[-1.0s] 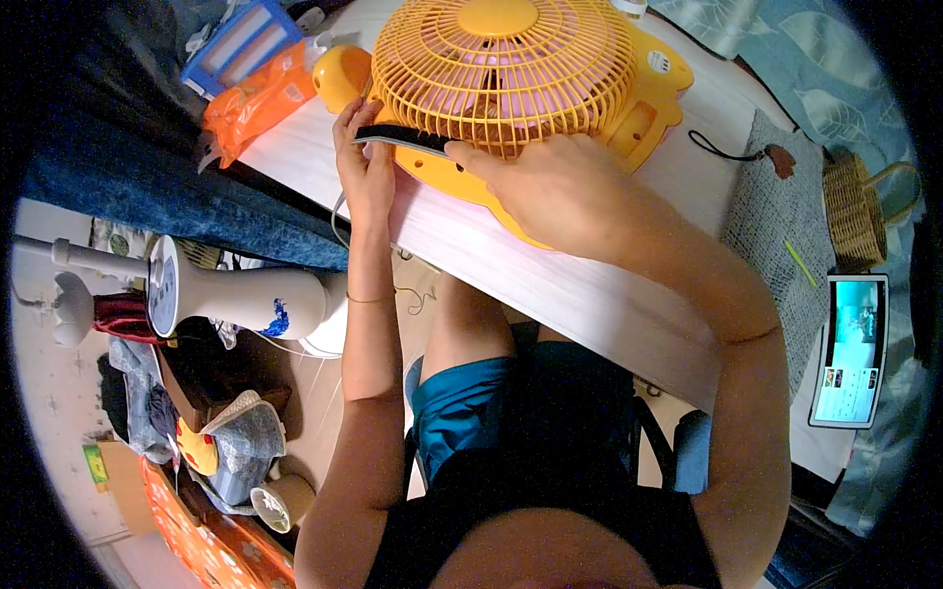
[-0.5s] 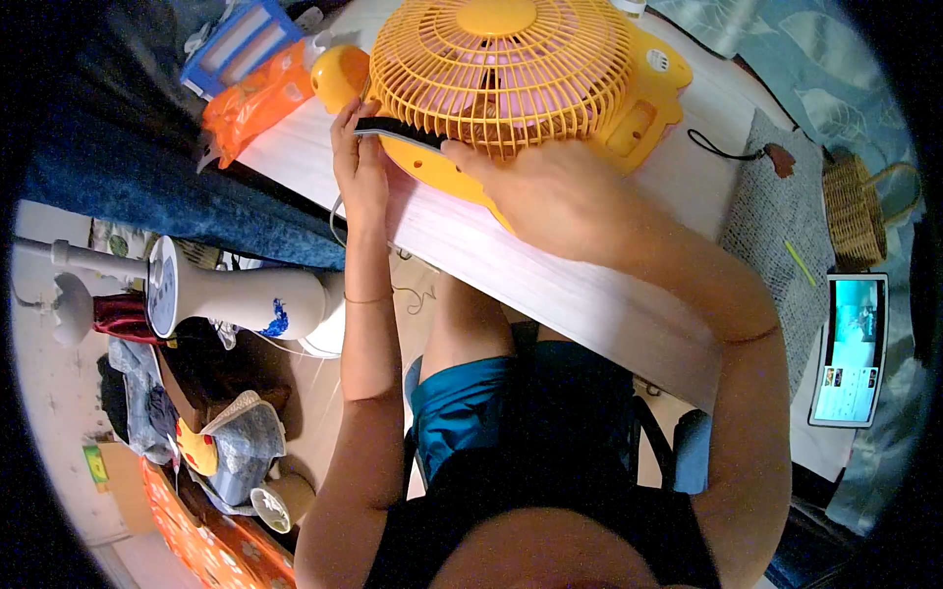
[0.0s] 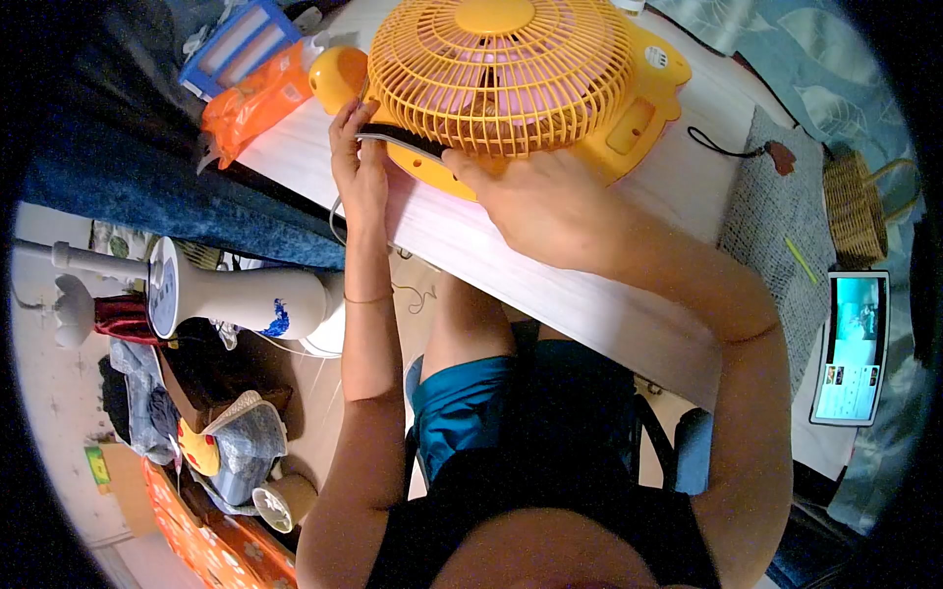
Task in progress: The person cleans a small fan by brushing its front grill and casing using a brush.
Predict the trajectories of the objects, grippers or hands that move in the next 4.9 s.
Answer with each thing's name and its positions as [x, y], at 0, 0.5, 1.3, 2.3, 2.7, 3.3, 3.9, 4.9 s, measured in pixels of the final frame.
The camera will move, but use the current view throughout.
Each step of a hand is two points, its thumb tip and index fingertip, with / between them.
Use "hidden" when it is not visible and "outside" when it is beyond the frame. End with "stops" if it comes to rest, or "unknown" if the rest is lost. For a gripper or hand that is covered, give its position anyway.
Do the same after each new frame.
gray brush with black bristles: [432, 152] [436, 155] [430, 122] [430, 128] [431, 143] [431, 123] [506, 35] [474, 56]
left hand: [369, 133]/[377, 107] [372, 138]/[376, 108] [369, 139]/[374, 110] [368, 141]/[374, 112] [370, 139]/[377, 110] [382, 138]/[375, 107] [444, 183]/[412, 147] [406, 162]/[389, 120]
right hand: [501, 198]/[463, 148] [503, 202]/[469, 148] [494, 179]/[465, 129] [500, 180]/[465, 126] [499, 186]/[461, 136] [497, 169]/[468, 124] [569, 57]/[549, 31] [541, 72]/[511, 36]

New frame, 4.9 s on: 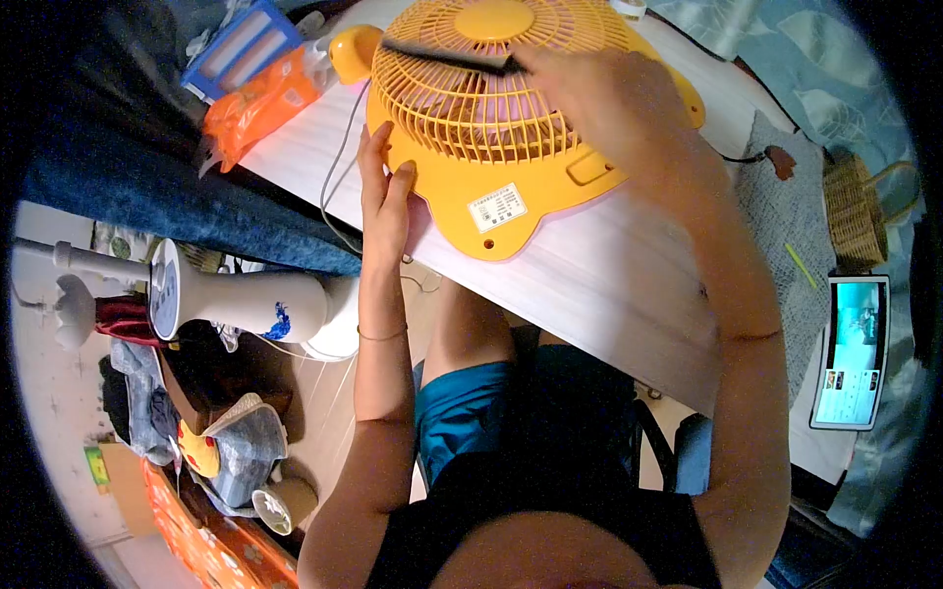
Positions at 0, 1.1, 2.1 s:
gray brush with black bristles: [474, 63] [469, 72] [425, 124]
left hand: [407, 169]/[390, 126] [390, 150]/[382, 120] [389, 152]/[383, 120]
right hand: [540, 79]/[511, 43] [534, 91]/[509, 57] [496, 162]/[469, 123]

